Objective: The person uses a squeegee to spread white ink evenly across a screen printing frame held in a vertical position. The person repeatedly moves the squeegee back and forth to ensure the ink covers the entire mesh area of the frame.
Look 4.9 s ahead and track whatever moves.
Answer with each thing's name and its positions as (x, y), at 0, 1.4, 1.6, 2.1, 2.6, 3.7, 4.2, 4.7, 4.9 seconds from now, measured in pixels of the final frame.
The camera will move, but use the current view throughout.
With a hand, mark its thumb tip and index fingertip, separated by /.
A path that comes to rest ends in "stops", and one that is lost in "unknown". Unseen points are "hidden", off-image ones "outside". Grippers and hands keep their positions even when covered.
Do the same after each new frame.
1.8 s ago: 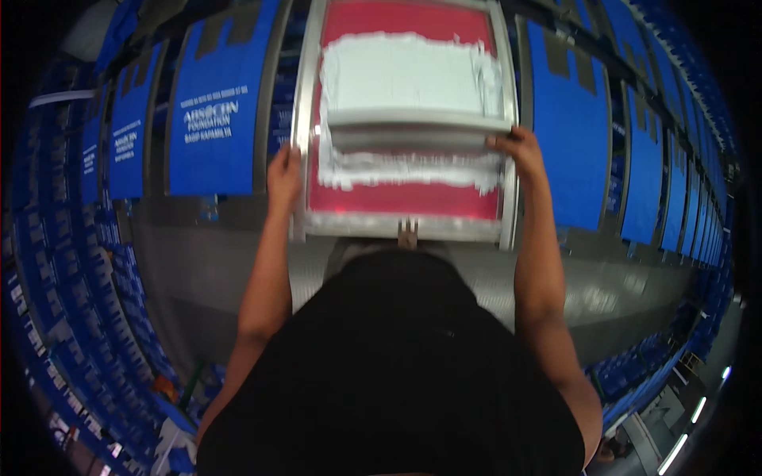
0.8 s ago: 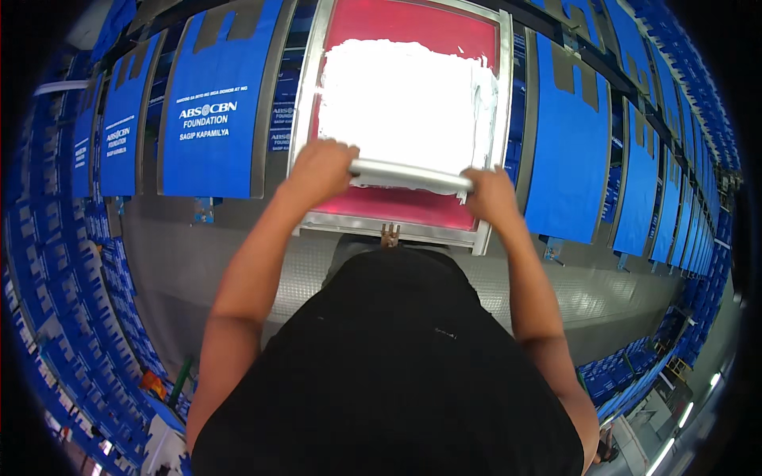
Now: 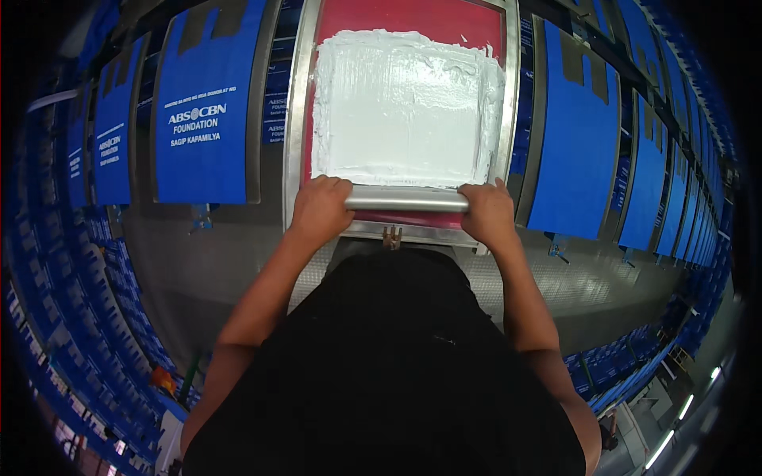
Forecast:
aluminum screen printing frame with red mesh: (406, 104) (406, 104) (406, 104) (406, 104) (406, 104) (407, 115) (408, 112) (423, 122) (416, 120)
metal-handled squeegee: (406, 199) (406, 173) (413, 66) (410, 85) (395, 33) (412, 174) (417, 132) (432, 153) (425, 144)
left hand: (345, 214)/(346, 200) (344, 169)/(348, 156) (358, 77)/(350, 68) (355, 95)/(350, 83) (376, 234)/(366, 235) (389, 238)/(375, 249) (285, 157)/(282, 149) (329, 155)/(323, 148) (321, 154)/(314, 150)
right hand: (474, 214)/(463, 198) (475, 172)/(463, 157) (480, 91)/(470, 75) (477, 110)/(467, 96) (482, 48)/(463, 30) (487, 191)/(489, 172) (487, 153)/(487, 139) (489, 169)/(491, 157) (483, 158)/(485, 146)

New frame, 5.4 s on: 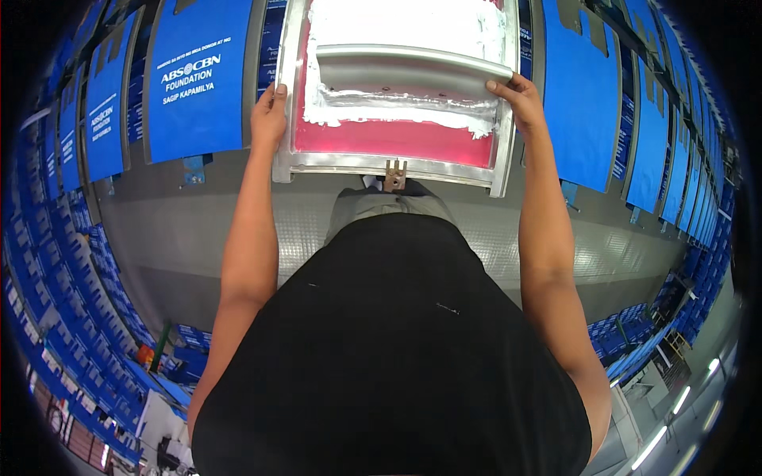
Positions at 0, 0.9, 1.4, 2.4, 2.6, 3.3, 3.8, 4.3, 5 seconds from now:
metal-handled squeegee: (411, 70) (406, 12) (409, 134) (405, 49) (404, 23) (400, 115) outside outside (391, 119)
left hand: (284, 86)/(278, 84) (339, 25)/(342, 12) (343, 144)/(344, 128) (347, 61)/(345, 48) (350, 35)/(343, 22) (332, 113)/(340, 93) outside (396, 191)/(396, 204) (401, 180)/(397, 197)
right hand: (487, 85)/(488, 72) (477, 34)/(466, 21) (478, 149)/(469, 131) (475, 72)/(463, 56) (479, 51)/(465, 36) (479, 121)/(462, 102) (480, 2)/outside outside (459, 136)/(450, 110)

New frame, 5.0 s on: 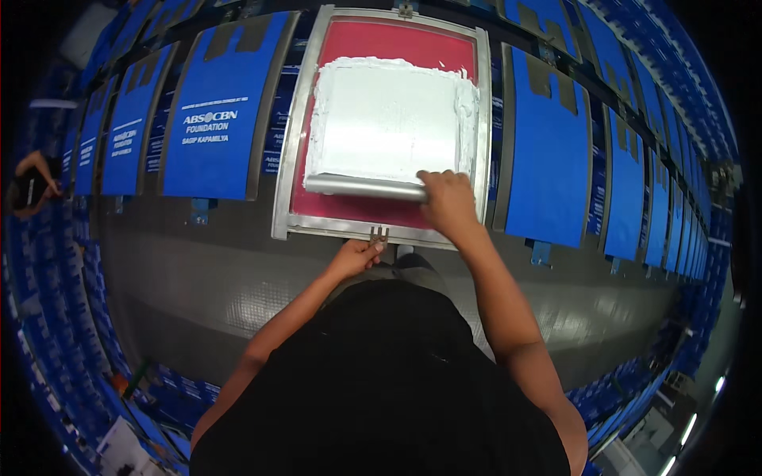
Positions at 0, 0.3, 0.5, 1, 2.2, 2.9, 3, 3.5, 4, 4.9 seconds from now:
aluminum screen printing frame with red mesh: (389, 123) (393, 130) (385, 129) (413, 131) stops
metal-handled squeegee: (375, 187) (396, 162) (389, 143) (421, 161) (415, 157) (418, 131) (414, 112) (402, 210) (419, 114) (403, 206)
left hand: (382, 244)/(378, 260) (363, 230)/(345, 237) (286, 158)/(271, 156) (311, 166)/(307, 159) (320, 158)/(318, 153) (366, 130)/(370, 119) (367, 119)/(372, 105) (354, 208)/(357, 199) (377, 122)/(374, 110) (352, 193)/(361, 182)
right hand: (433, 203)/(425, 180) (463, 182)/(465, 170) (456, 162)/(458, 156) (475, 177)/(477, 168) (468, 179)/(471, 171) (471, 149)/(466, 138) (464, 131)/(459, 120) (450, 224)/(448, 213) (465, 134)/(459, 123) (457, 214)/(449, 199)

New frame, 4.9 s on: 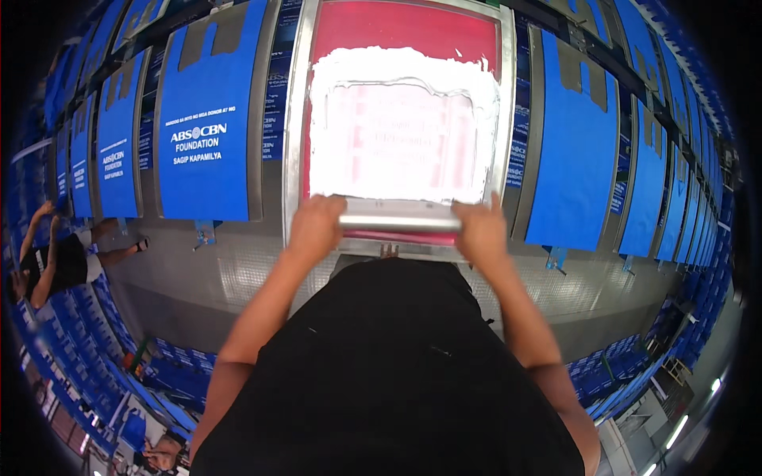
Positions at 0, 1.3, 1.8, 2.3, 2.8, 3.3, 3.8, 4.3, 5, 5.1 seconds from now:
aluminum screen printing frame with red mesh: (400, 121) (400, 121) (398, 129) (393, 123) (392, 131) (382, 142) (364, 146) (213, 136) (200, 140) (200, 141)
metal-handled squeegee: (399, 218) (394, 42) (390, 54) (386, 199) (409, 151) (457, 189) (450, 213) (246, 152) (207, 166) (208, 168)
left hand: (333, 212)/(341, 196) (365, 200)/(348, 201) (395, 269)/(395, 279) (397, 257)/(392, 267) (284, 189)/(269, 179) (257, 208)/(252, 183) (241, 202)/(240, 179) (162, 207)/(161, 198) (154, 205)/(156, 196) (153, 207)/(154, 198)
right hand: (468, 218)/(456, 199) (480, 60)/(465, 44) (447, 70)/(428, 50) (451, 217)/(447, 193) (476, 168)/(479, 154) (505, 235)/(518, 215) (483, 263)/(504, 243) (284, 155)/(292, 139) (237, 164)/(248, 148) (239, 164)/(250, 148)

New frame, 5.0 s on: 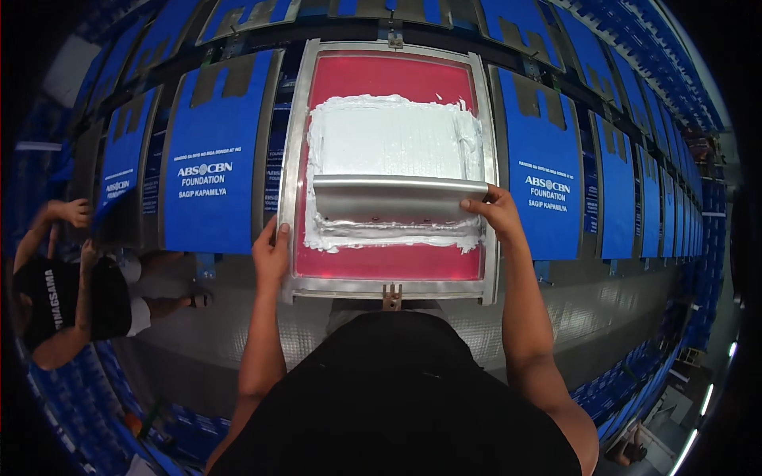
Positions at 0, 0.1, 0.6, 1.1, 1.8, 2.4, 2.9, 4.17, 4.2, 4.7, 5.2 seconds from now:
aluminum screen printing frame with red mesh: (393, 167) (393, 168) (390, 182) (393, 175) (394, 165) (394, 165) (394, 165) (394, 165) (394, 165) (394, 165) (388, 171)
metal-handled squeegee: (401, 199) (400, 201) (399, 194) (403, 200) (398, 155) (398, 257) (394, 133) (394, 174) (395, 198) (396, 116) (381, 100)
left hand: (286, 227)/(279, 217) (285, 229)/(278, 219) (286, 224)/(277, 216) (291, 226)/(282, 217) (335, 164)/(338, 147) (343, 268)/(344, 252) (342, 143)/(340, 134) (343, 178)/(337, 165) (338, 201)/(338, 186) (350, 122)/(342, 107) (393, 306)/(391, 314)
right hand: (464, 206)/(466, 194) (464, 207)/(465, 194) (463, 203)/(465, 192) (465, 209)/(466, 197) (463, 165)/(453, 156) (463, 259)/(452, 246) (452, 147)/(441, 136) (462, 186)/(449, 171) (463, 204)/(449, 190) (458, 127)/(443, 115) (444, 110)/(427, 93)

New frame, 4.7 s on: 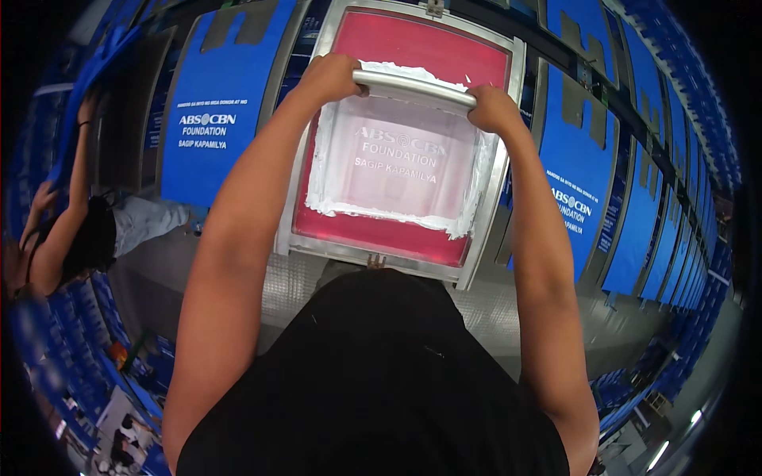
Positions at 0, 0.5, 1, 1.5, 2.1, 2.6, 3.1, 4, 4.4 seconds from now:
aluminum screen printing frame with red mesh: (402, 139) (401, 140) (402, 140) (397, 138) (431, 154) (592, 249) (618, 251) (621, 239) (620, 243)
metal-handled squeegee: (414, 89) (404, 68) (383, 192) (388, 204) (427, 196) (590, 287) (617, 276) (622, 258) (618, 263)
left hand: (363, 89)/(358, 71) (375, 277)/(373, 283) (382, 279)/(377, 292) (367, 266)/(357, 271) (273, 186)/(274, 173) (523, 232)/(512, 214) (584, 259)/(574, 248) (592, 257)/(579, 245) (600, 276)/(594, 265)
right hand: (480, 113)/(468, 97) (470, 92)/(457, 70) (436, 211)/(422, 190) (454, 227)/(464, 206) (478, 212)/(485, 203) (604, 313)/(606, 304) (632, 297)/(634, 288) (639, 272)/(638, 264) (637, 275)/(637, 267)

